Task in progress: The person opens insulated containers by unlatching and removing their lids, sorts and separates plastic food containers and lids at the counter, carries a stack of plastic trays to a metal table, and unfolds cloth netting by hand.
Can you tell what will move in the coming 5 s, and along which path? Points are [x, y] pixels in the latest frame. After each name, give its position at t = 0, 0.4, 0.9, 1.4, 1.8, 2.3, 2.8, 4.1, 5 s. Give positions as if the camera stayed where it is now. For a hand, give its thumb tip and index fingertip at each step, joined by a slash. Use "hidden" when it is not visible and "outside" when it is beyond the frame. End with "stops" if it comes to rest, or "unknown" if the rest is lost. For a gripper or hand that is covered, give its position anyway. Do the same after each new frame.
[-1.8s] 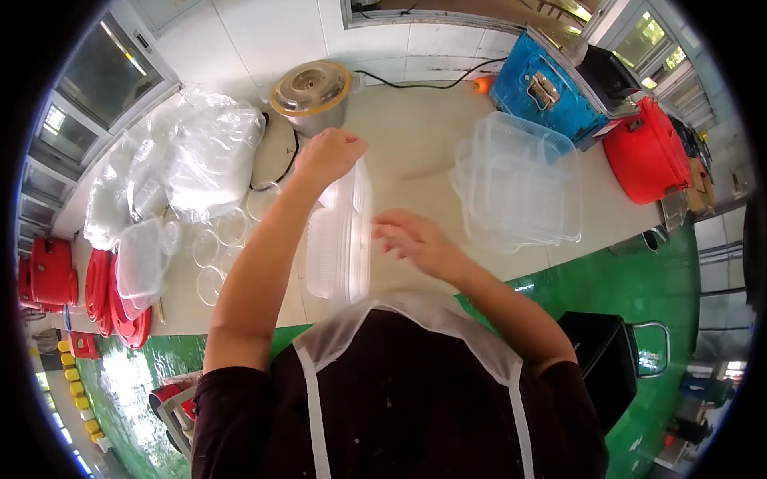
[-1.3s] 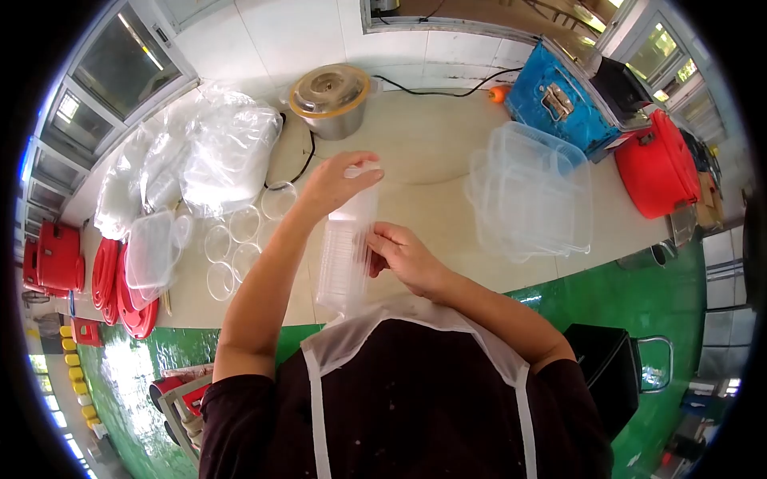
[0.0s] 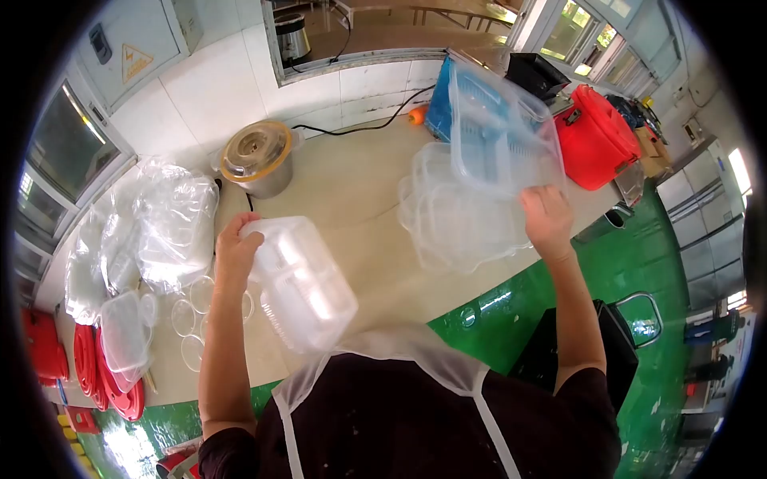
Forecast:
clear compartment tray: [300, 281] [309, 282] [309, 282] [309, 286] [302, 272] [295, 291] [326, 284] [249, 230] [327, 181]
clear compartment tray: [503, 129] [496, 183] [452, 186] [452, 186] [452, 186] hidden hidden hidden hidden
clear compartment tray: hidden hidden hidden [326, 282] [359, 210] [465, 174] [468, 172] [468, 172] hidden
clear compartment tray: hidden hidden hidden hidden hidden hidden [339, 283] [561, 81] [483, 171]
left hand: [255, 237]/[256, 219] [267, 224]/[267, 219] [288, 207]/[289, 210] [306, 226]/[292, 210] [247, 254]/[244, 231] [264, 235]/[263, 217] [311, 226]/[293, 205] [152, 242]/[154, 230] [207, 188]/[228, 172]
right hand: [526, 205]/[523, 196] [495, 235]/[492, 226] [341, 267]/[351, 252] [327, 267]/[328, 280] [387, 233]/[384, 239] [510, 204]/[507, 198] [332, 280]/[331, 284] [585, 142]/[588, 136] [508, 222]/[506, 204]

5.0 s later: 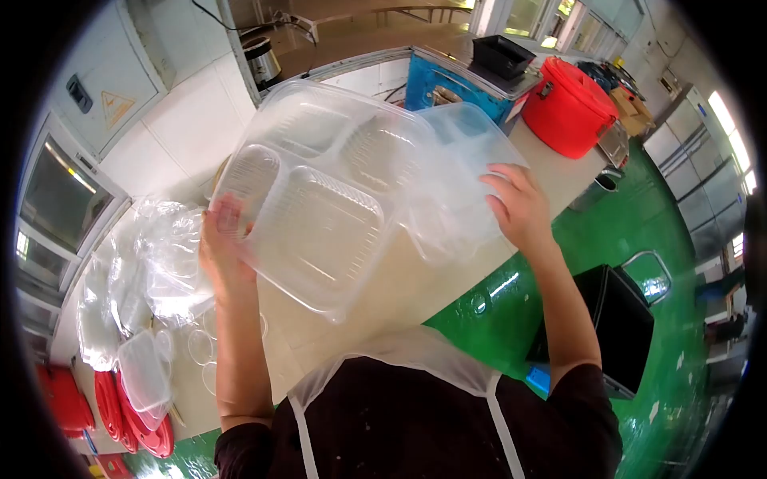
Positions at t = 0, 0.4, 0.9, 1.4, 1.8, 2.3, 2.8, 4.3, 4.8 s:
clear compartment tray: [318, 192] [304, 234] [334, 275] [319, 268] [319, 268] [319, 268] [319, 268] [364, 126] [454, 141]
clear compartment tray: [461, 156] [452, 155] [443, 149] [465, 144] [474, 114] [494, 73] [455, 134] [473, 140] hidden
left hand: [206, 215]/[223, 197] [205, 248]/[219, 236] [255, 267]/[253, 263] [473, 182]/[432, 124] [481, 179]/[447, 135] [454, 198]/[428, 164] [439, 208]/[399, 171] [273, 139]/[278, 144] [394, 111]/[383, 109]
right hand: [494, 200]/[489, 183] [483, 193]/[480, 189] [495, 164]/[490, 160] [500, 160]/[498, 154] [527, 112]/[527, 107] [560, 98]/[564, 91] [519, 173]/[514, 171] [568, 241]/[569, 223] [571, 295]/[574, 280]

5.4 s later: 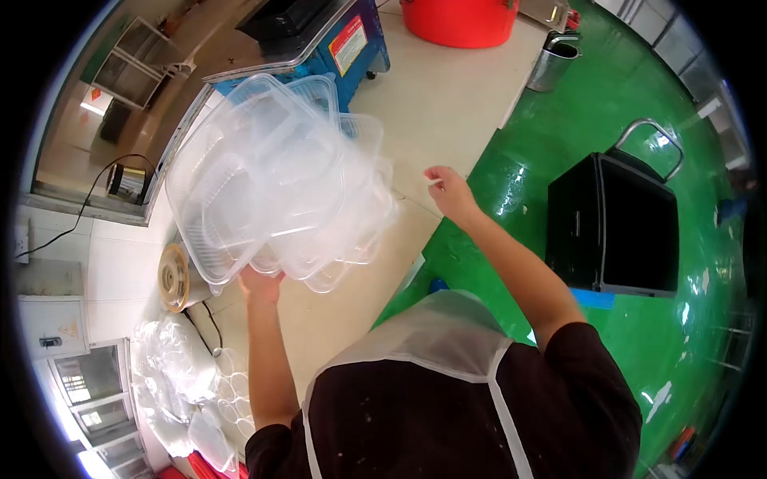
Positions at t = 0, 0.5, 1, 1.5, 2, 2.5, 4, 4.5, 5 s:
stack of clear plastic trays: [314, 198] [299, 195] [335, 209] [376, 207] [482, 251] [583, 350] outside outside outside
clear compartment tray: [264, 177] [269, 179] [316, 186] [369, 180] [491, 228] [607, 327] outside outside outside
right hand: [430, 188]/[429, 173] [383, 176]/[388, 175] [418, 209]/[413, 208] [456, 238]/[443, 229] [524, 327]/[519, 311] [558, 418]/[559, 414] outside outside outside

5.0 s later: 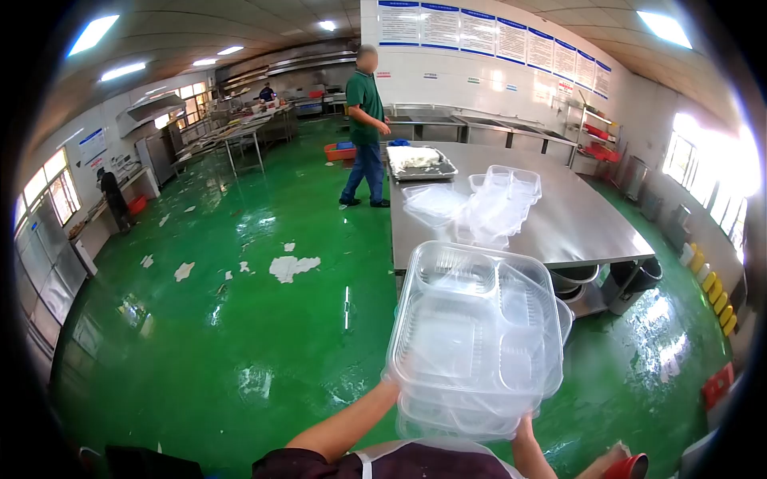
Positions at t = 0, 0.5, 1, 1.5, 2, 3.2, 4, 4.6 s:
stack of clear plastic trays: [476, 347] [526, 311] [561, 270] [574, 244] [560, 229] [561, 220] hidden hidden
clear compartment tray: [476, 321] [528, 283] [564, 247] [576, 223] [561, 209] hidden hidden hidden
left hand: [416, 353]/[424, 351] [485, 301]/[490, 300] [534, 263]/[536, 262] [548, 237]/[550, 237] [550, 221]/[551, 223] [521, 292]/[512, 292] outside outside
right hand: [525, 395]/[513, 388] [563, 346]/[553, 344] [593, 298]/[584, 298] [601, 264]/[594, 266] [593, 238]/[587, 241] [592, 257]/[592, 260] [415, 318]/[414, 320] outside

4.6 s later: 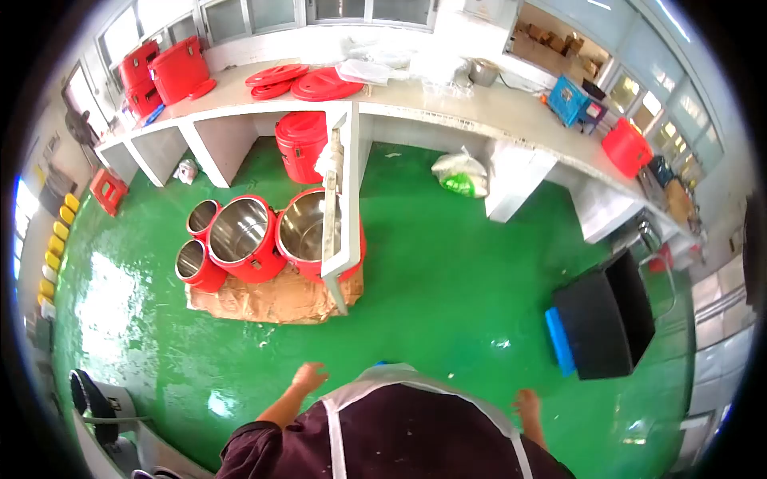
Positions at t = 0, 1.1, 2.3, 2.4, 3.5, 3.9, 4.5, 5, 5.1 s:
clear compartment tray: hidden hidden [330, 33] [330, 33] [324, 18] outside [370, 15] [406, 70] [477, 145]
left hand: [325, 375]/[320, 367] [357, 68]/[351, 62] [334, 47]/[321, 50] [333, 48]/[318, 50] [334, 43]/[317, 46] [329, 19]/[318, 21] [365, 24]/[351, 24] [421, 89]/[401, 84] [461, 138]/[434, 129]
right hand: [521, 398]/[521, 393] [482, 147]/[481, 149] [342, 39]/[340, 37] [340, 41]/[338, 39] [338, 14]/[338, 15] outside [385, 9]/[377, 7] outside [415, 19]/[390, 19]

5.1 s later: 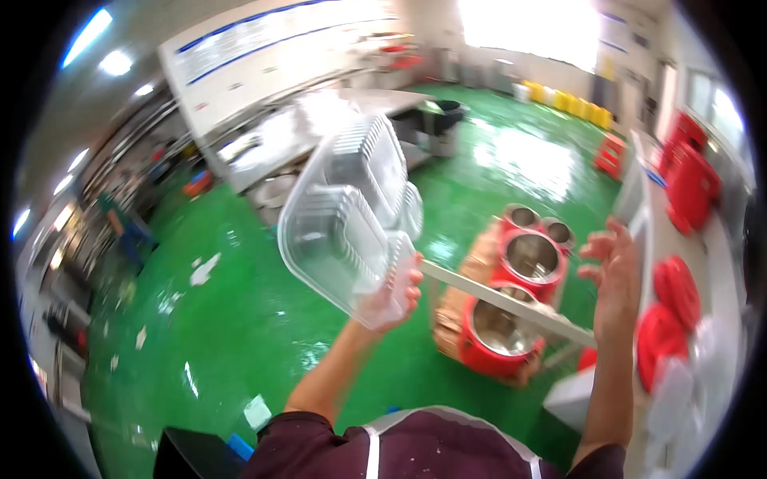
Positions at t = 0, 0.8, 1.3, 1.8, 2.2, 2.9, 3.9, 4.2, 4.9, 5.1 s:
clear compartment tray: [351, 218] [252, 198] [261, 168] [295, 87] [310, 78] [301, 82] hidden hidden hidden hidden
left hand: [389, 264]/[418, 257] [241, 223]/[244, 222] [243, 186]/[248, 189] [259, 153]/[265, 156] [273, 180]/[274, 183] [267, 174]/[270, 177] [325, 175]/[328, 178] [348, 210]/[351, 215] [358, 217]/[361, 219] [360, 231]/[362, 233]
right hand: [618, 254]/[610, 220] [338, 172]/[338, 168] [279, 163]/[272, 155] [308, 95]/[307, 90] [306, 86]/[306, 84] [322, 78]/[321, 74] [412, 219]/[418, 220] [473, 268]/[482, 275] [506, 278]/[512, 276] [551, 288]/[562, 289]

